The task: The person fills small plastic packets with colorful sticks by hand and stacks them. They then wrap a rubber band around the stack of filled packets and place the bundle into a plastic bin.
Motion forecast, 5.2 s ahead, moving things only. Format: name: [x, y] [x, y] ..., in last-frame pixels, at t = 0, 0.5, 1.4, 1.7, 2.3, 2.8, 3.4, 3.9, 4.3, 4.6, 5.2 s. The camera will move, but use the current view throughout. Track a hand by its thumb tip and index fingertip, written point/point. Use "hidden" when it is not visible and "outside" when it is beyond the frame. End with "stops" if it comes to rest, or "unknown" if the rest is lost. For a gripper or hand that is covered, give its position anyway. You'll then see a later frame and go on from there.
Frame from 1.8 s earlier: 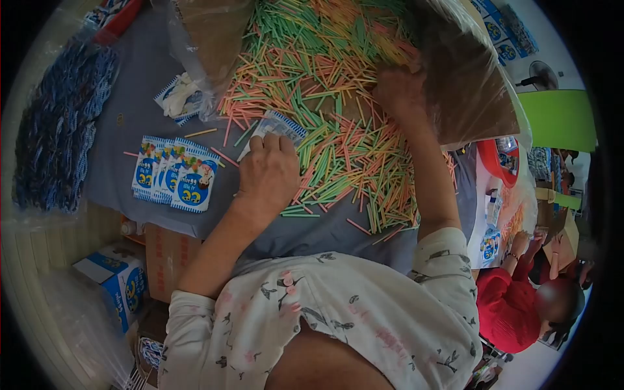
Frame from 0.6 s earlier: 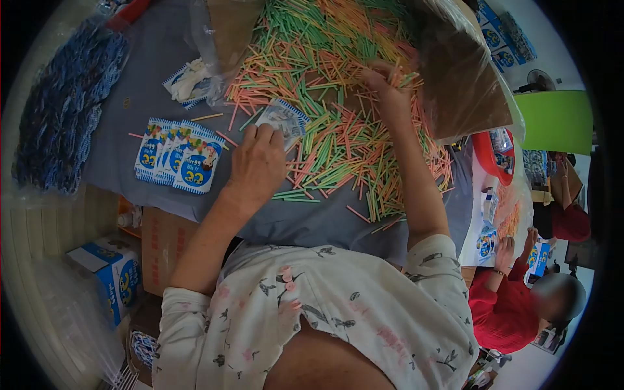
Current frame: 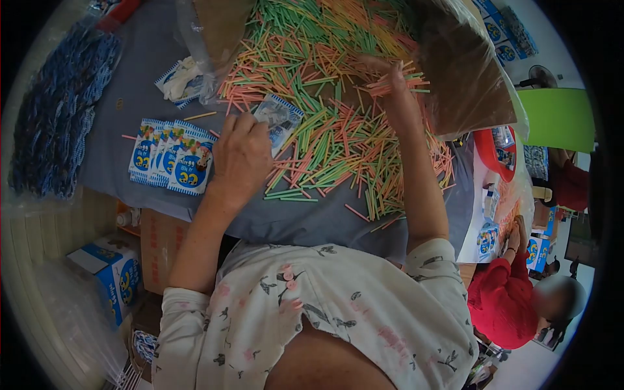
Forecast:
blue and white plastic packet: [276, 121] [273, 119] [308, 118] [310, 118] [303, 111] [202, 167] [211, 165] [215, 168] [202, 163] stops
blue and white plastic packet: hidden hidden hidden hidden hidden [270, 128] [270, 128] [270, 128] [274, 122] [272, 115] [269, 123]
bunch of colorful sticks: [399, 81] [380, 83] [371, 102] [362, 98] [306, 99] hidden hidden hidden hidden hidden hidden
few green sticks: hidden hidden hidden hidden hidden hidden [469, 98] [517, 130] hidden hidden hidden
left hand: [266, 138]/[265, 134] [259, 138]/[262, 129] [303, 127]/[305, 114] [298, 129]/[300, 116] [296, 128]/[297, 110] [202, 169]/[191, 151] [252, 159]/[253, 149] [264, 163]/[264, 156] [283, 142]/[279, 135] [285, 138]/[281, 128] [286, 146]/[282, 141]
right hand: [398, 61]/[360, 55] [363, 71]/[344, 66] [371, 86]/[306, 70] [363, 71]/[307, 81] [310, 88]/[286, 69] [360, 52]/[362, 44] [488, 106]/[491, 94] [525, 132]/[529, 128] [413, 98]/[410, 90] [373, 64]/[383, 64] [412, 76]/[403, 63]

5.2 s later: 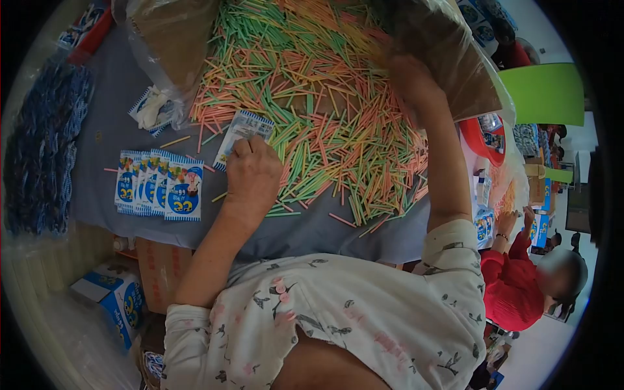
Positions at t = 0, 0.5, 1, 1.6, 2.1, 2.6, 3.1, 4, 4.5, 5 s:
blue and white plastic packet: [245, 138] [246, 135] [244, 136] [251, 135] [248, 136] [286, 122] [285, 124] [270, 138] [188, 195] [178, 193]
blue and white plastic packet: hidden hidden hidden hidden hidden hidden hidden hidden [242, 147] [240, 133]
bunch of colorful sticks: hidden hidden [335, 66] [356, 77] [347, 83] [378, 88] [341, 103] hidden hidden hidden
left hand: [262, 162]/[258, 157] [258, 157]/[254, 152] [249, 155]/[247, 153] [248, 153]/[246, 154] [244, 154]/[243, 151] [271, 135]/[268, 126] [285, 137]/[284, 124] [261, 142]/[265, 130] [190, 201]/[181, 186] [254, 163]/[251, 150]
right hand: [387, 72]/[376, 59] [356, 86]/[341, 69] [332, 73]/[339, 53] [330, 76]/[321, 67] [326, 83]/[323, 68] [374, 62]/[307, 38] [294, 107]/[269, 97] [274, 151]/[261, 110] [337, 79]/[332, 57] [351, 70]/[348, 59]

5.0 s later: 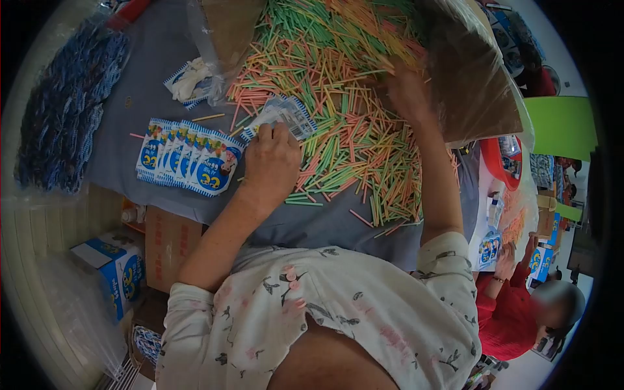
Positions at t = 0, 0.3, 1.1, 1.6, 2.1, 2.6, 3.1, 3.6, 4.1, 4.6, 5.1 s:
blue and white plastic packet: [276, 119] [283, 119] [300, 122] [313, 122] [284, 172] [252, 170] [222, 168] stops
blue and white plastic packet: hidden hidden hidden hidden [285, 128] [285, 128] [283, 112] [282, 111] [282, 111] [288, 115] [286, 116]
bunch of colorful sticks: hidden [428, 67] [405, 92] [355, 110] hidden hidden hidden hidden hidden hidden hidden
left hand: [285, 150]/[284, 136] [282, 144]/[282, 136] [287, 136]/[282, 129] [313, 136]/[312, 126] [274, 173]/[277, 164] [245, 151]/[238, 133] [286, 137]/[284, 124] [287, 136]/[283, 133] [287, 133]/[284, 130] [290, 130]/[284, 128] [281, 141]/[280, 139]
right hand: [388, 77]/[386, 66] [404, 57]/[396, 55] [413, 66]/[352, 68] [323, 109]/[288, 102] [349, 124]/[337, 100] [394, 81]/[393, 66] [365, 79]/[373, 69] [351, 84]/[351, 69] [344, 62]/[332, 53] [388, 72]/[382, 64] [385, 97]/[376, 74]

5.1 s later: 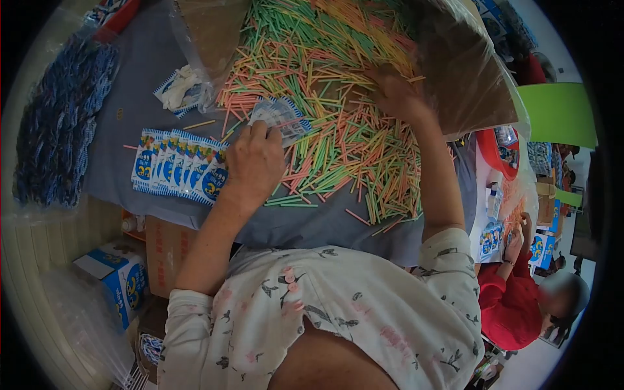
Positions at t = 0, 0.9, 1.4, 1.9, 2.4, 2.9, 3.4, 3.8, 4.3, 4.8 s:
blue and white plastic packet: [276, 119] [275, 119] [277, 121] [292, 119] [310, 120] [294, 147] [205, 200] [202, 193] stops
bunch of colorful sticks: [389, 52] [395, 51] [385, 67] [393, 83] [354, 95] [336, 132] hidden hidden hidden hidden
bunch of colorful sticks: hidden hidden hidden hidden hidden hidden hidden hidden [427, 66] [392, 75]
left hand: [272, 144]/[270, 143] [272, 147]/[271, 141] [268, 137]/[267, 132] [282, 134]/[279, 127] [306, 133]/[303, 123] [299, 161]/[300, 152] [254, 155]/[258, 136] [281, 141]/[275, 136] [280, 138]/[275, 140] [268, 135]/[268, 132]
right hand: [376, 93]/[365, 70] [386, 58]/[386, 50] [356, 60]/[352, 64] [398, 62]/[362, 64] [331, 91]/[294, 99] [293, 120]/[266, 119] [414, 95]/[410, 81] [404, 90]/[399, 74] [407, 61]/[406, 57] [366, 62]/[355, 65]

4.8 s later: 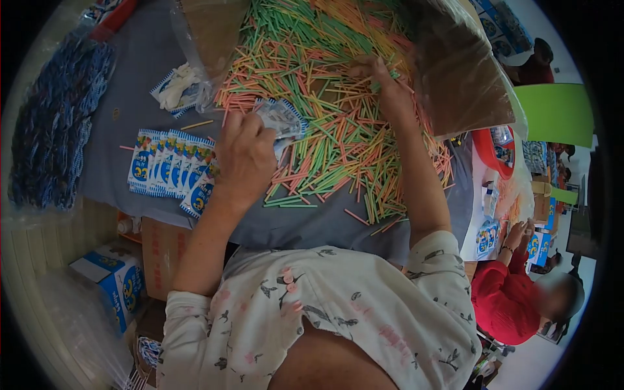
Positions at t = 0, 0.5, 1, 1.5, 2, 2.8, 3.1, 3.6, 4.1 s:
blue and white plastic packet: [277, 120] [302, 117] [319, 128] [312, 155] [239, 170] [209, 188] stops
blue and white plastic packet: hidden hidden hidden [275, 130] [275, 130] [280, 122] [281, 118] [280, 127] [280, 128]
bunch of colorful sticks: [391, 76] [396, 85] [356, 114] hidden hidden hidden hidden hidden hidden
bunch of colorful sticks: hidden hidden hidden hidden hidden [430, 63] [400, 69] [382, 76] [409, 81]
left hand: [267, 135]/[268, 132] [284, 134]/[277, 125] [312, 144]/[310, 131] [304, 168]/[305, 159] [241, 161]/[238, 150] [271, 136]/[270, 133] [279, 140]/[278, 136] [271, 141]/[268, 139] [263, 139]/[266, 134]
right hand: [366, 63]/[354, 66] [424, 71]/[361, 59] [355, 122]/[292, 103] [343, 144]/[301, 103] [402, 91]/[400, 76] [414, 55]/[404, 55] [381, 59]/[376, 58] [355, 78]/[358, 73] [408, 58]/[376, 56]

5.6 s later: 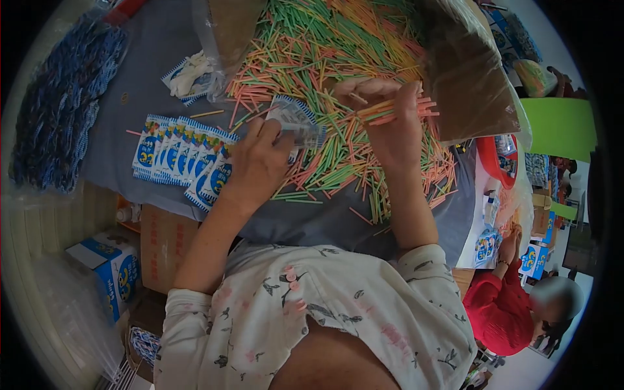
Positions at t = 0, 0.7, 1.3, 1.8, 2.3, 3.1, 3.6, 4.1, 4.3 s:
blue and white plastic packet: [297, 127] [303, 124] [328, 125] [299, 161] [235, 162] [230, 179] stops
bunch of colorful sticks: [396, 110] [376, 122] hidden hidden hidden hidden hidden hidden hidden
bunch of colorful sticks: hidden hidden hidden hidden hidden hidden [445, 74] [417, 89] [398, 92]
left hand: [284, 145]/[286, 139] [298, 138]/[297, 130] [311, 135]/[310, 123] [293, 177]/[295, 156] [232, 179]/[227, 152] [298, 147]/[293, 141] [294, 139]/[290, 133] [274, 136]/[277, 135] [285, 142]/[285, 140]
right hand: [417, 83]/[357, 96] [389, 99]/[315, 105] [369, 92]/[333, 49] [322, 149]/[298, 127] [378, 98]/[376, 84] [409, 83]/[408, 74] [420, 63]/[413, 60] [398, 73]/[391, 74] [377, 83]/[380, 75]

